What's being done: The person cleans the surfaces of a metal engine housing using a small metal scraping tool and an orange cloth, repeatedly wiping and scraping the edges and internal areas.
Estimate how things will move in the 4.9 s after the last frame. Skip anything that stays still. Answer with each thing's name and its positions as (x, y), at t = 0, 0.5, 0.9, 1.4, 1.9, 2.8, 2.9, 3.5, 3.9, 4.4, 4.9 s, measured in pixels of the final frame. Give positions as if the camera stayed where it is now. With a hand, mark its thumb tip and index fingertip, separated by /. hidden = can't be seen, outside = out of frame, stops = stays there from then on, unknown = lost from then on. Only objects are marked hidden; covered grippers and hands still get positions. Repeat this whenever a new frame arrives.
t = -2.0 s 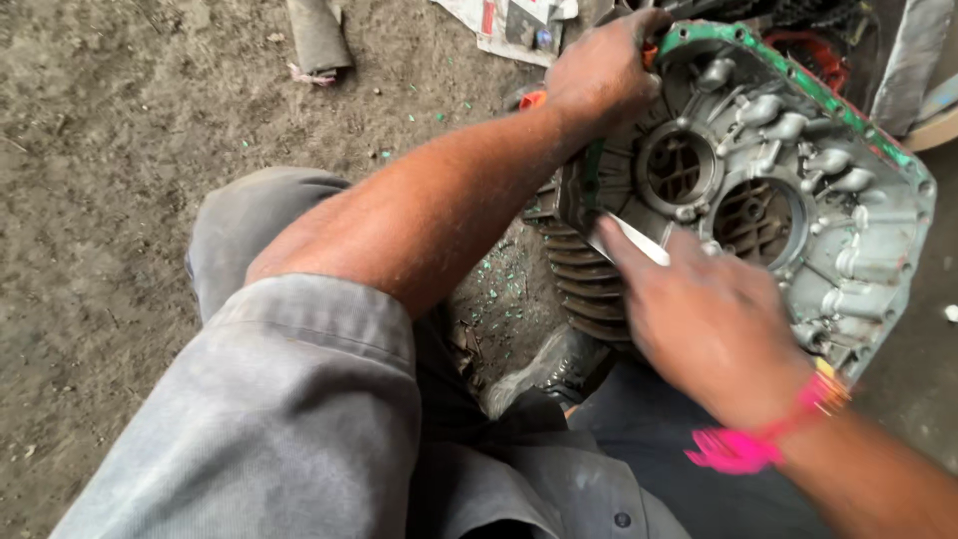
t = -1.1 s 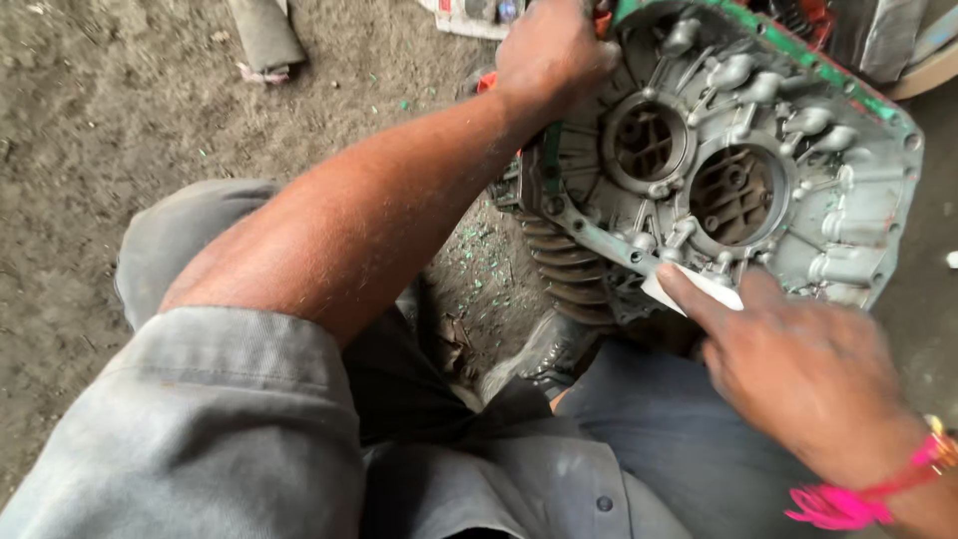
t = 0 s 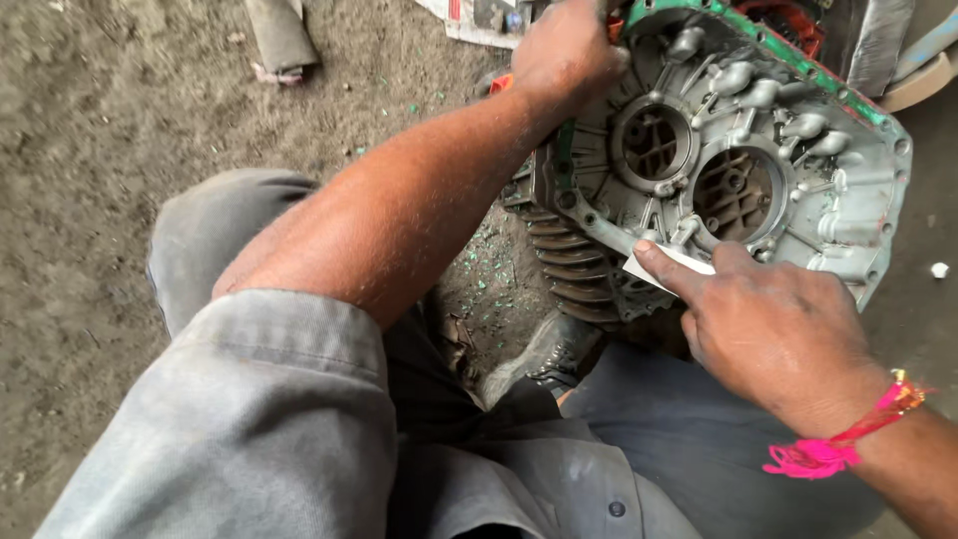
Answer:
metal engine housing with green gasket: (726, 168) (738, 164) (724, 168) (740, 181) (783, 185) (783, 185) (783, 185) (746, 200) (746, 198) (747, 189) (738, 200)
flat metal scraper: (677, 266) (638, 214) (607, 205) (639, 375) (605, 363) (813, 299) (816, 263) (640, 170) (625, 188) (624, 181) (613, 173)
orange cloth: (501, 84) (507, 80) (494, 84) (591, 10) (730, 320) (649, 373) (665, 367) (536, 159) (538, 160) (552, 151) (551, 159)
left hand: (611, 54)/(614, 9) (617, 53)/(607, 23) (607, 56)/(599, 23) (635, 18)/outside (735, 323)/(774, 294) (685, 282)/(684, 298) (730, 278)/(720, 289) (611, 106)/(587, 48) (612, 101)/(594, 49) (625, 90)/(611, 31) (619, 96)/(603, 27)
right hand: (690, 308)/(640, 244) (658, 252)/(605, 204) (633, 246)/(590, 201) (644, 398)/(625, 328) (608, 394)/(597, 340) (863, 334)/(851, 276) (901, 277)/(837, 222) (684, 147)/(638, 157) (637, 174)/(621, 182) (637, 183)/(624, 182) (609, 192)/(595, 185)

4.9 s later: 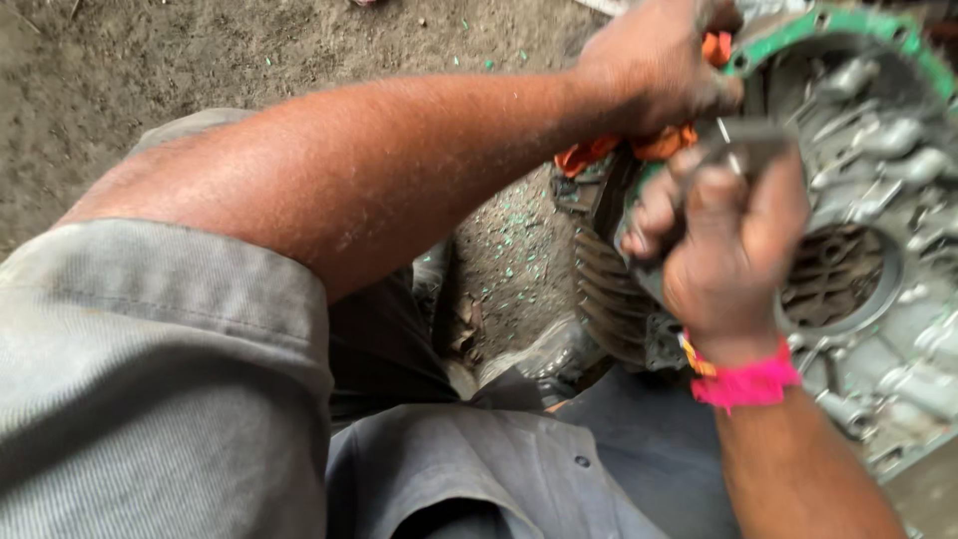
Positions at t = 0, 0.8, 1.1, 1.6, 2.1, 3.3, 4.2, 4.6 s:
metal engine housing with green gasket: (823, 243) (819, 237) (787, 163) (755, 243) (736, 251) (757, 270) stops
flat metal scraper: (721, 157) (705, 126) (711, 166) (601, 171) (659, 198) (654, 238) (620, 175) (629, 170)
orange cloth: (629, 147) (594, 143) (659, 153) (571, 117) (561, 121) (587, 162) (647, 97) (654, 97)
left hand: (729, 92)/(733, 13) (740, 94)/(737, 26) (754, 108)/(749, 34) (646, 93)/(653, 29) (644, 90)/(646, 40) (650, 129)/(651, 65) (656, 141)/(664, 60) (662, 141)/(674, 57)
right hand: (715, 174)/(689, 171) (702, 174)/(688, 180) (719, 210)/(702, 211) (586, 204)/(583, 181) (638, 226)/(640, 194) (622, 232)/(618, 210) (602, 210)/(592, 197) (610, 203)/(604, 198)

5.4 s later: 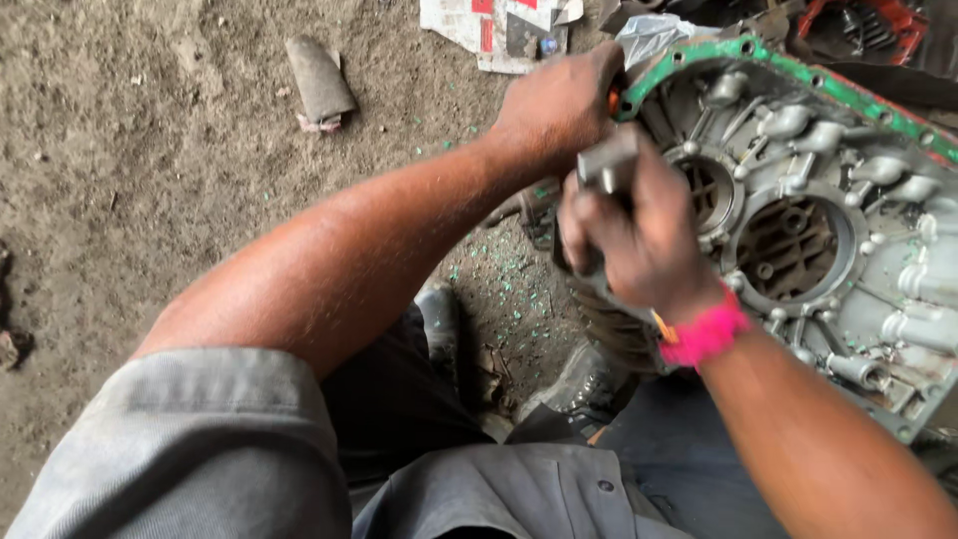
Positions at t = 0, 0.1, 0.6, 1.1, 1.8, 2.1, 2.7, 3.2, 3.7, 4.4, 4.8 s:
metal engine housing with green gasket: (775, 228) (783, 226) (790, 219) (788, 210) (785, 204) (785, 204) (785, 204) (785, 204) (785, 204) (738, 196) (773, 199)
flat metal scraper: (606, 168) (622, 163) (656, 196) (633, 182) (870, 332) (896, 358) (881, 371) (735, 346) (739, 349) (936, 380) outside
orange cloth: (612, 102) (620, 97) (592, 160) (589, 161) (661, 161) (665, 276) (483, 115) (585, 363) (592, 308) (524, 129) (540, 125)
left hand: (627, 120)/(609, 78) (629, 118)/(610, 77) (639, 115)/(607, 63) (642, 107)/(611, 54) (702, 158)/(679, 105) (654, 317)/(709, 285) (529, 140)/(498, 126) (641, 363)/(626, 339) (637, 250)/(615, 263) (603, 96)/(581, 84) (607, 76)/(585, 78)
right hand: (590, 210)/(593, 203) (601, 198)/(602, 196) (622, 196)/(621, 186) (614, 200)/(621, 193) (876, 344)/(846, 337) (919, 366)/(874, 360) (898, 355)/(868, 352) (772, 366)/(765, 335) (742, 374)/(747, 359) (916, 360)/(885, 336) (943, 371)/(915, 346)

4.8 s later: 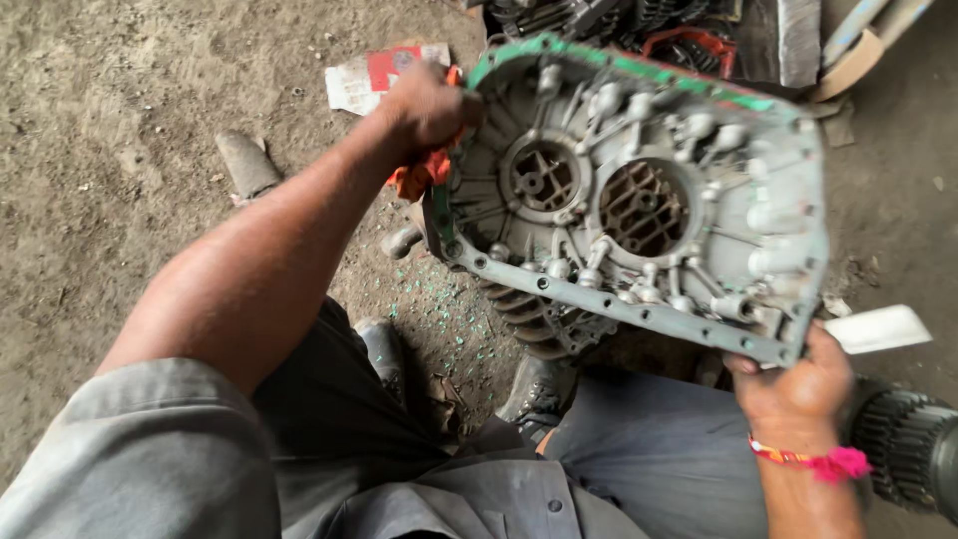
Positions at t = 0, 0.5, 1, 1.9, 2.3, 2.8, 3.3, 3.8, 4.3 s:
metal engine housing with green gasket: (632, 198) (654, 188) (645, 182) (622, 163) (596, 168) (603, 174) (609, 170) (625, 169) (605, 226)
flat metal scraper: (861, 334) (905, 182) (815, 223) (596, 321) (588, 322) (561, 325) (554, 313) (618, 340) hidden
orange cloth: (424, 171) (473, 289) (461, 286) (456, 186) (504, 148) (478, 175) (486, 169) (466, 194) (520, 184)
left hand: (468, 122)/(453, 127) (482, 209)/(449, 205) (502, 205)/(453, 197) (513, 129)/(504, 134) (518, 104)/(504, 130) (526, 114)/(513, 134) (521, 116)/(513, 132) (520, 114)/(505, 127) (561, 131)/(529, 113)
right hand: (817, 318)/(790, 302) (880, 178)/(847, 171) (865, 186)/(826, 173) (607, 367)/(576, 315) (601, 367)/(564, 315) (570, 362)/(547, 315) (568, 348)/(551, 294) (619, 377)/(609, 358) (583, 329)/(586, 263)

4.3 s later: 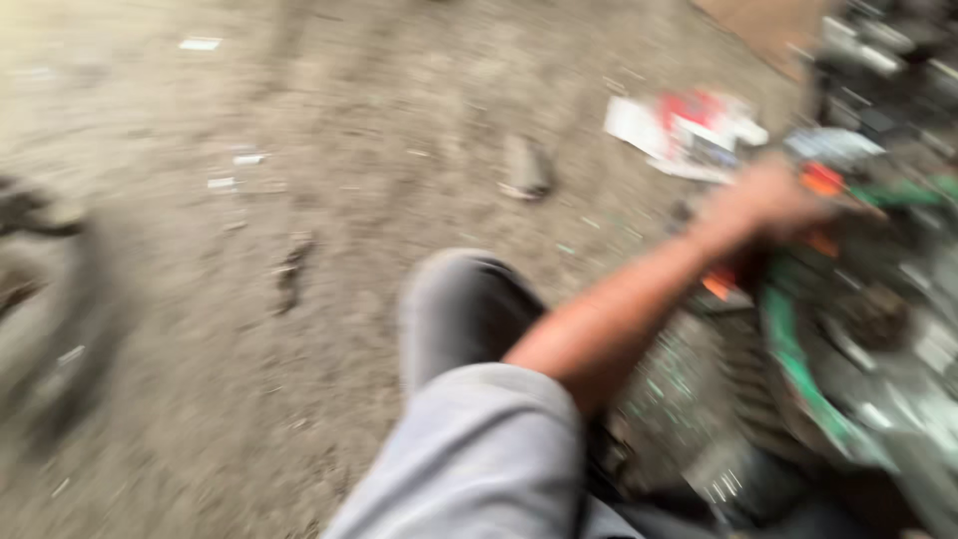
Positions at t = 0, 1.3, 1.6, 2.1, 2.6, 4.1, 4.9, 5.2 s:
metal engine housing with green gasket: (876, 329) (934, 271) (918, 276) (924, 275) (916, 273) (925, 276) stops
flat metal scraper: hidden (843, 443) (819, 427) (865, 431) (871, 422) (805, 418) (812, 399) (809, 396)
orange cloth: (778, 247) (716, 230) stops
left hand: (873, 211)/(823, 177) (833, 171)/(799, 176) (832, 172)/(798, 185) (825, 175)/(794, 189) (823, 179)/(792, 196) (818, 184)/(780, 184) stops
right hand: (813, 430)/(842, 361) (867, 500)/(882, 445) (856, 486)/(870, 439) (869, 486)/(883, 442) (873, 476)/(899, 436) (840, 475)/(853, 432) (847, 455)/(863, 414) (849, 450)/(861, 411)

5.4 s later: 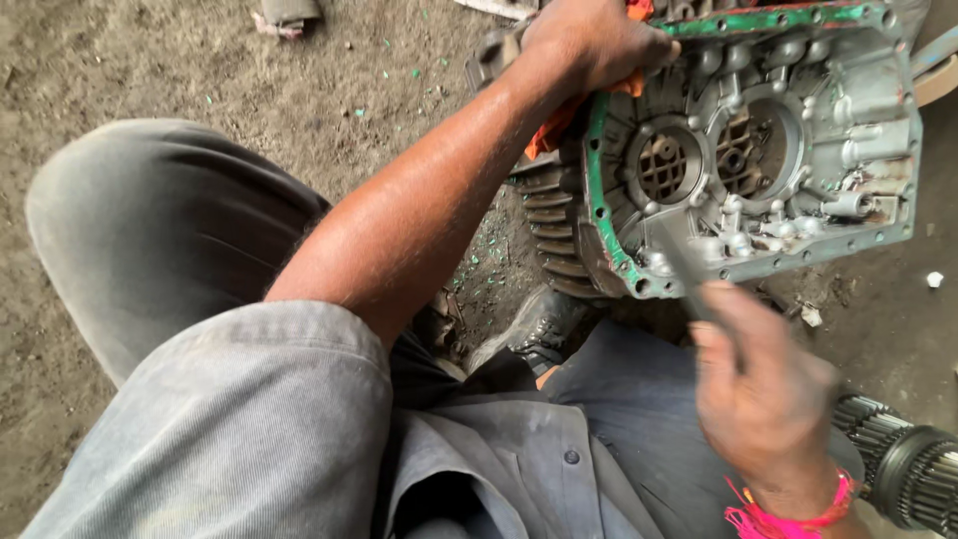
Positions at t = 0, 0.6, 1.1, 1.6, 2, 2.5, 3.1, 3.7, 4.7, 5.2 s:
flat metal scraper: (689, 269) (646, 275) (682, 266) (681, 264) (654, 288) (672, 299) (660, 300) (685, 322) (685, 309) (668, 309)
left hand: (665, 49)/(629, 51) (662, 56)/(628, 43) (664, 58)/(634, 31) (665, 61)/(636, 42) (665, 63)/(637, 31) (658, 54)/(626, 44) (660, 55)/(628, 36) (668, 47)/(631, 43) (669, 46)/(637, 44) (670, 45)/(633, 51)
right hand: (695, 326)/(710, 285) (672, 325)/(683, 287) (677, 321)/(694, 287) (679, 319)/(698, 281) (672, 333)/(683, 295) (681, 345)/(695, 309) (679, 344)/(694, 309) (694, 364)/(713, 331) (695, 353)/(715, 319) (685, 358)/(701, 323)

